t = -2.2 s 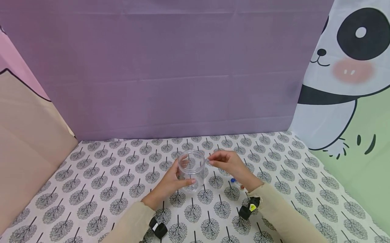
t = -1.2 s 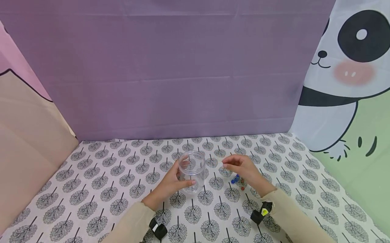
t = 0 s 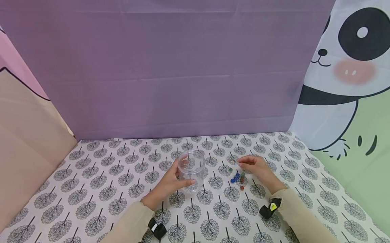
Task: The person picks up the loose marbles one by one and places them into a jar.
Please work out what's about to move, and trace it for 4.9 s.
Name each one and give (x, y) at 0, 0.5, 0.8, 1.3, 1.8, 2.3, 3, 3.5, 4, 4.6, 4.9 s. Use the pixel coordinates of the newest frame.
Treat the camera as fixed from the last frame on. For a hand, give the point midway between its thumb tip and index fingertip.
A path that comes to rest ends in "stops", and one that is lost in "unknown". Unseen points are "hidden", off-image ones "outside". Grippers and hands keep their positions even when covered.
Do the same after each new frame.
clear greenish glass marble: (243, 173) (243, 173) (243, 173) (243, 173) (243, 173) (243, 173) (243, 169) (242, 167) (239, 165) (233, 163) (231, 162)
right hand: (232, 162) (234, 162) (235, 162) (235, 163) (234, 166) (234, 167) (235, 166) (234, 165) (231, 162) (226, 162) (224, 161)

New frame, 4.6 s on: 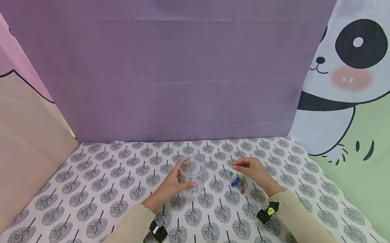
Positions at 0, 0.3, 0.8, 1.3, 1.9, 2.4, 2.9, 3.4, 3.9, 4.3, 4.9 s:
clear greenish glass marble: (234, 167) (231, 165) (227, 165) (223, 165) (218, 164) (215, 162) (211, 162) (208, 162) (205, 161) stops
right hand: (227, 165) (224, 164) (220, 164) (216, 164) (211, 162) (208, 161) (204, 161) (201, 160) (199, 160) stops

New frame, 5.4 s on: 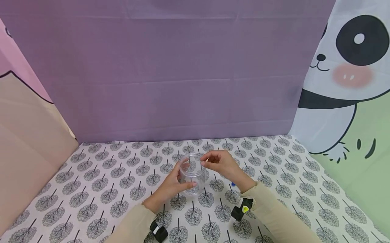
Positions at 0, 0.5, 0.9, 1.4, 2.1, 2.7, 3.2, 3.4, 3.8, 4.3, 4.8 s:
right hand: (196, 162) (197, 162) (196, 162) (199, 161) (208, 165) (216, 168) (222, 170) (225, 171) (229, 172) (233, 172) (236, 172)

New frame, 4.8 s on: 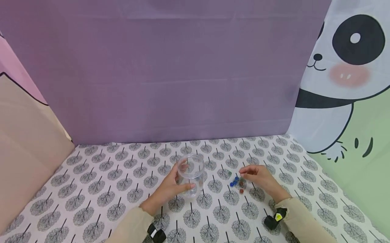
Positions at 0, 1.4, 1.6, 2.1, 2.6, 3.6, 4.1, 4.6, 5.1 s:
yellow-green glass marble: (242, 181) (242, 181) (242, 181) (242, 181) (242, 181) (242, 178) (241, 177) (238, 176) (235, 175)

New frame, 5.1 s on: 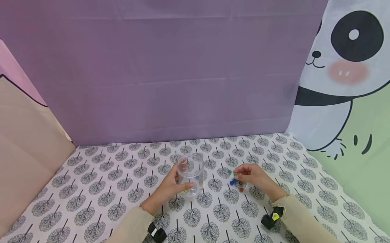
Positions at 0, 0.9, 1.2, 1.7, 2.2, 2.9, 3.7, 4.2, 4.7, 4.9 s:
yellow-green glass marble: (235, 173) (228, 171) (225, 169) (218, 163) (210, 160) (202, 160) hidden hidden hidden hidden
right hand: (228, 174) (221, 171) (218, 169) (211, 164) (204, 159) (196, 160) (194, 161) (200, 159) (216, 165) (220, 166)

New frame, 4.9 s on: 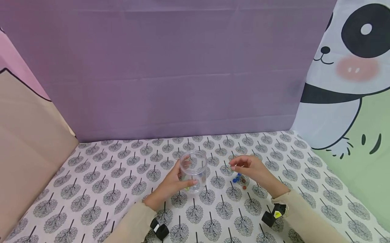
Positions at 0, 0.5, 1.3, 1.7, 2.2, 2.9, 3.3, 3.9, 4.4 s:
red-swirled glass marble: (244, 181) (244, 181) (244, 181) (244, 181) (244, 181) (242, 181) (242, 180) (242, 179) (238, 173)
right hand: (224, 165) (232, 166) (237, 174) (236, 178) (236, 179) (235, 182) (235, 181) (234, 179) (230, 171)

